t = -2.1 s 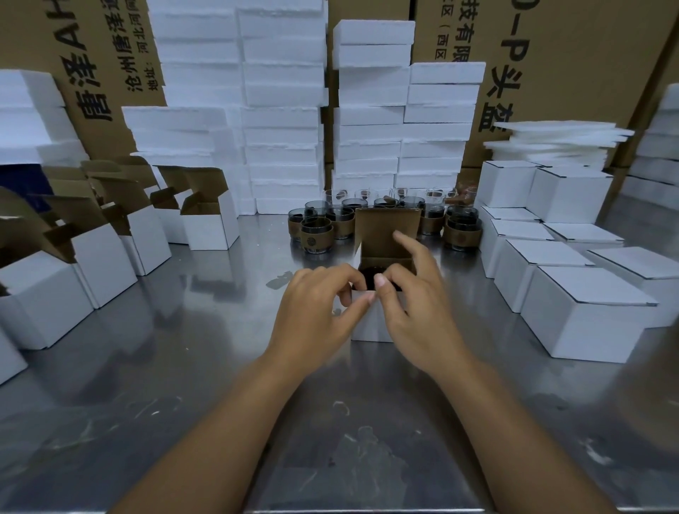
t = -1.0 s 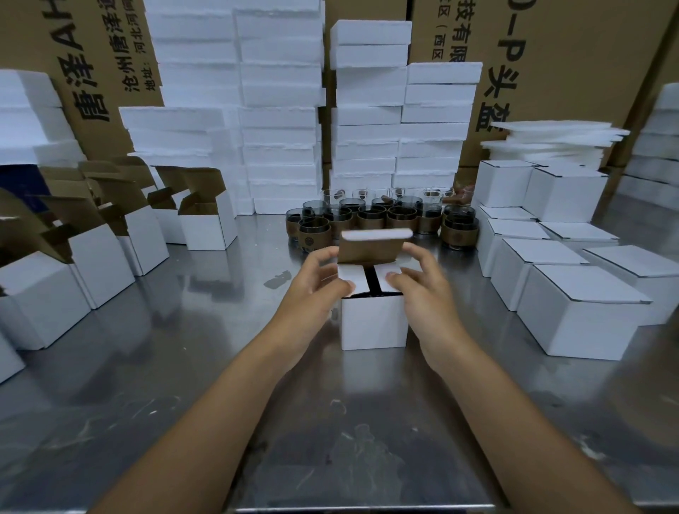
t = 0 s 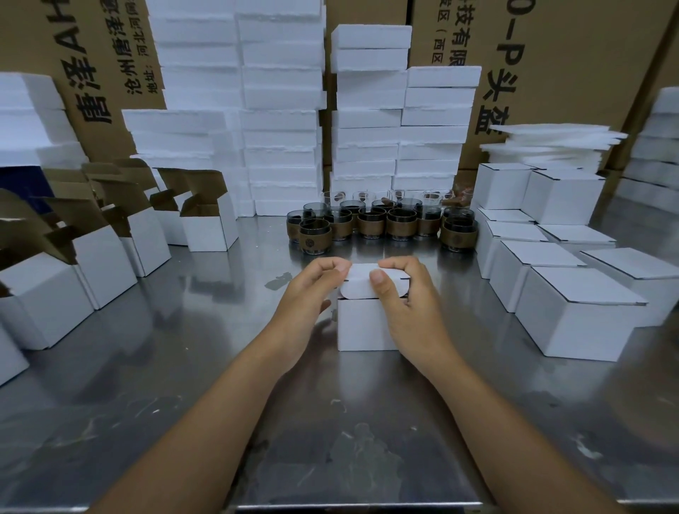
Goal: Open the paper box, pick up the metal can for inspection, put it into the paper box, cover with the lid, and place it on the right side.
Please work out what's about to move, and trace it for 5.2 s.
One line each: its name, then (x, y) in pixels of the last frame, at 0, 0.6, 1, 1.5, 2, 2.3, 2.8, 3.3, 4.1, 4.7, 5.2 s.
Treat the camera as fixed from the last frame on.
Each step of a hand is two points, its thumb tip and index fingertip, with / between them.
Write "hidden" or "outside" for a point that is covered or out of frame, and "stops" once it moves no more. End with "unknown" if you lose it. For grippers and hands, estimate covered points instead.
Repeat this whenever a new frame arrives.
white paper box: (370, 309) (369, 309) (369, 303) (365, 295) (382, 285) (421, 208) (523, 191) stops
left hand: (349, 264)/(358, 267) (345, 280)/(351, 256) (356, 277)/(342, 248) (346, 265)/(336, 252) (339, 267)/(339, 260) (342, 267)/(342, 260) (343, 273)/(345, 267) (345, 275)/(349, 268) (344, 272)/(348, 266) (292, 258)/(296, 250) (210, 222)/(199, 203)
right hand: (375, 271)/(377, 267) (398, 273)/(376, 270) (378, 271)/(378, 272) (346, 311)/(376, 262) (369, 295)/(415, 246) (415, 214)/(461, 170) (490, 192)/(546, 164) (492, 195)/(542, 169) (424, 169)/(426, 162) (371, 278)/(367, 279) (363, 281)/(362, 280)

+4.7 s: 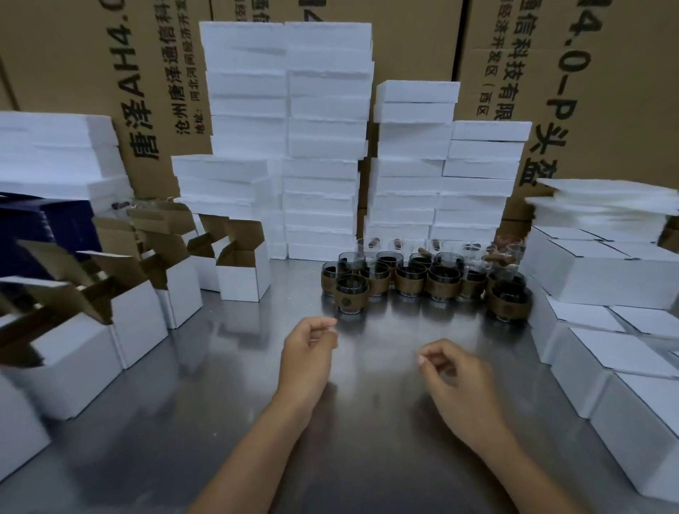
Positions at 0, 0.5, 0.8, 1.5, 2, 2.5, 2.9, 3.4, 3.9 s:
white paper box: (243, 272) (243, 272) (248, 274) (370, 319) (422, 355) (435, 350) (441, 345) (447, 349) (458, 374)
dark cup with brown sleeve: (351, 295) (351, 295) (351, 295) (351, 295) (351, 295) (351, 295) (351, 295) (344, 313) (377, 338)
left hand: (331, 329)/(337, 322) (245, 273)/(236, 253) (248, 275)/(239, 267) (374, 315)/(367, 309) (408, 348)/(406, 335) (356, 303)/(358, 291) (346, 306)/(339, 276) (354, 314)/(346, 313) (392, 335)/(361, 305)
right hand: (418, 360)/(415, 365) (408, 361)/(410, 365) (408, 361)/(409, 366) (404, 364)/(418, 325) (405, 359)/(436, 307) (406, 359)/(450, 308) (407, 363)/(447, 307) (406, 367)/(448, 310) (424, 375)/(476, 314)

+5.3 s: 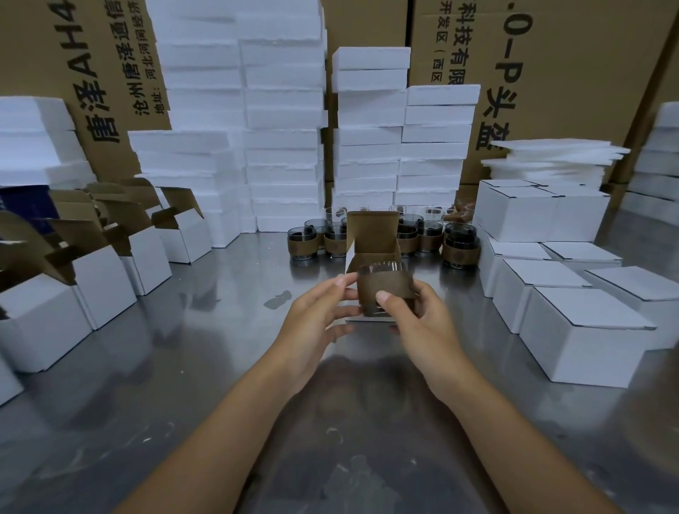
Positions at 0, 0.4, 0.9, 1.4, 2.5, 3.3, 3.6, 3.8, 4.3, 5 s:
white paper box: (371, 262) (371, 262) (371, 262) (371, 262) (371, 262) (371, 262) (371, 262) (371, 262) (371, 262) (360, 287)
dark cup with brown sleeve: (385, 288) (389, 288) (382, 305) (380, 304) (377, 291) (378, 307) (377, 302) (381, 290) (384, 292) (391, 274)
left hand: (345, 281)/(363, 276) (351, 282)/(372, 286) (378, 304)/(376, 287) (382, 317)/(371, 278) (369, 291)/(364, 257) (363, 291)/(369, 293) (364, 289)/(366, 281) (357, 285)/(362, 269) (337, 297)/(367, 270) (359, 297)/(358, 270)
right hand: (376, 293)/(384, 279) (374, 296)/(394, 270) (349, 326)/(389, 262) (354, 323)/(386, 264) (355, 310)/(385, 266) (390, 285)/(376, 296) (377, 281)/(377, 291) (365, 304)/(391, 271) (359, 321)/(395, 272) (363, 299)/(409, 251)

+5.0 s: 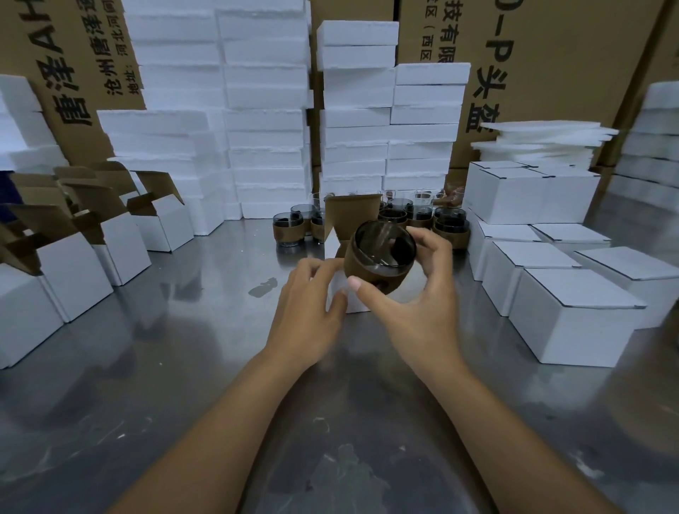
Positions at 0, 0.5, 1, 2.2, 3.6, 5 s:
white paper box: (345, 270) (377, 313) (370, 315) (372, 310) (363, 323) (364, 303)
dark cup with brown sleeve: (379, 258) (397, 246) (384, 259) (370, 286) hidden hidden
left hand: (346, 283)/(345, 255) (364, 292)/(363, 296) (368, 301)/(355, 300) (336, 260)/(334, 241) (355, 263)/(352, 272) (342, 277)/(335, 259)
right hand: (349, 283)/(398, 232) (375, 263)/(419, 218) (365, 280)/(380, 265) (403, 255)/(402, 248) (382, 262)/(372, 265) (331, 309)/(372, 269)

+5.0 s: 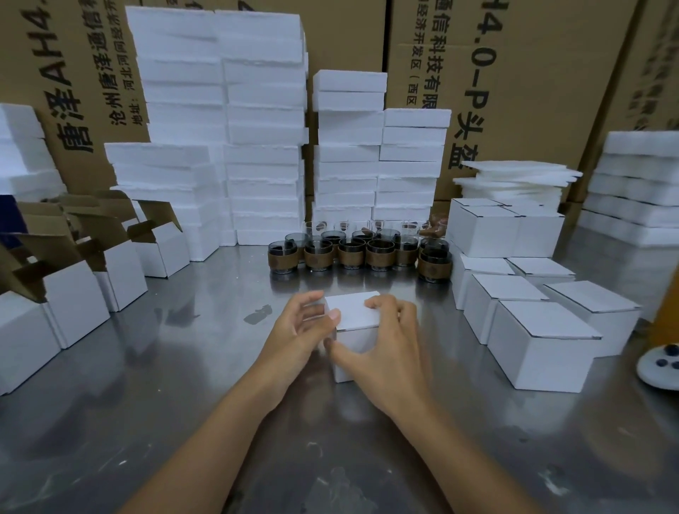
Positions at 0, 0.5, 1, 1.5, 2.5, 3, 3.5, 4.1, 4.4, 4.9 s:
white paper box: (355, 333) (471, 216) (554, 240) (545, 245) (539, 248) stops
white paper box: hidden hidden hidden hidden outside outside outside (325, 308) (339, 317) (342, 322)
left hand: (335, 307)/(328, 290) (329, 305)/(326, 296) (323, 308)/(331, 296) (328, 304)/(333, 293) (279, 327)/(285, 318) unknown
right hand: (325, 338)/(363, 300) (458, 216)/(489, 179) (534, 232)/(570, 207) (523, 228)/(570, 203) (377, 336)/(373, 343) (375, 337)/(372, 346) (374, 336)/(373, 344) (363, 332)/(360, 310) (343, 335)/(363, 284) (374, 331)/(372, 290)

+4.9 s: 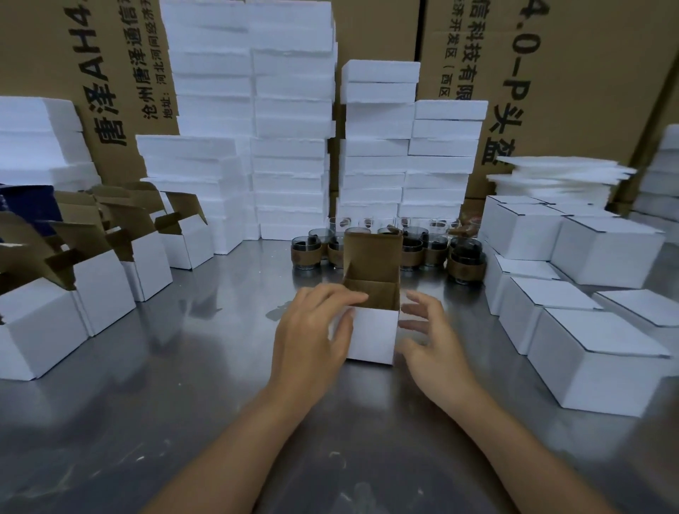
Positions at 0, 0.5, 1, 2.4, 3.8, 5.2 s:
white paper box: (370, 323) (382, 313) (379, 310) (375, 300) stops
dark cup with brown sleeve: (467, 265) (463, 261) (460, 256) (392, 338) (398, 317) (386, 331)
left hand: (349, 311)/(363, 293) (374, 321)/(370, 300) (371, 317)/(369, 309) (367, 319)/(385, 318) (345, 304)/(375, 311) (362, 339)/(380, 304)
right hand: (402, 335)/(401, 290) (444, 280)/(466, 262) (445, 271)/(458, 260) (367, 339)/(404, 297) (402, 309)/(391, 302) (359, 361)/(386, 300)

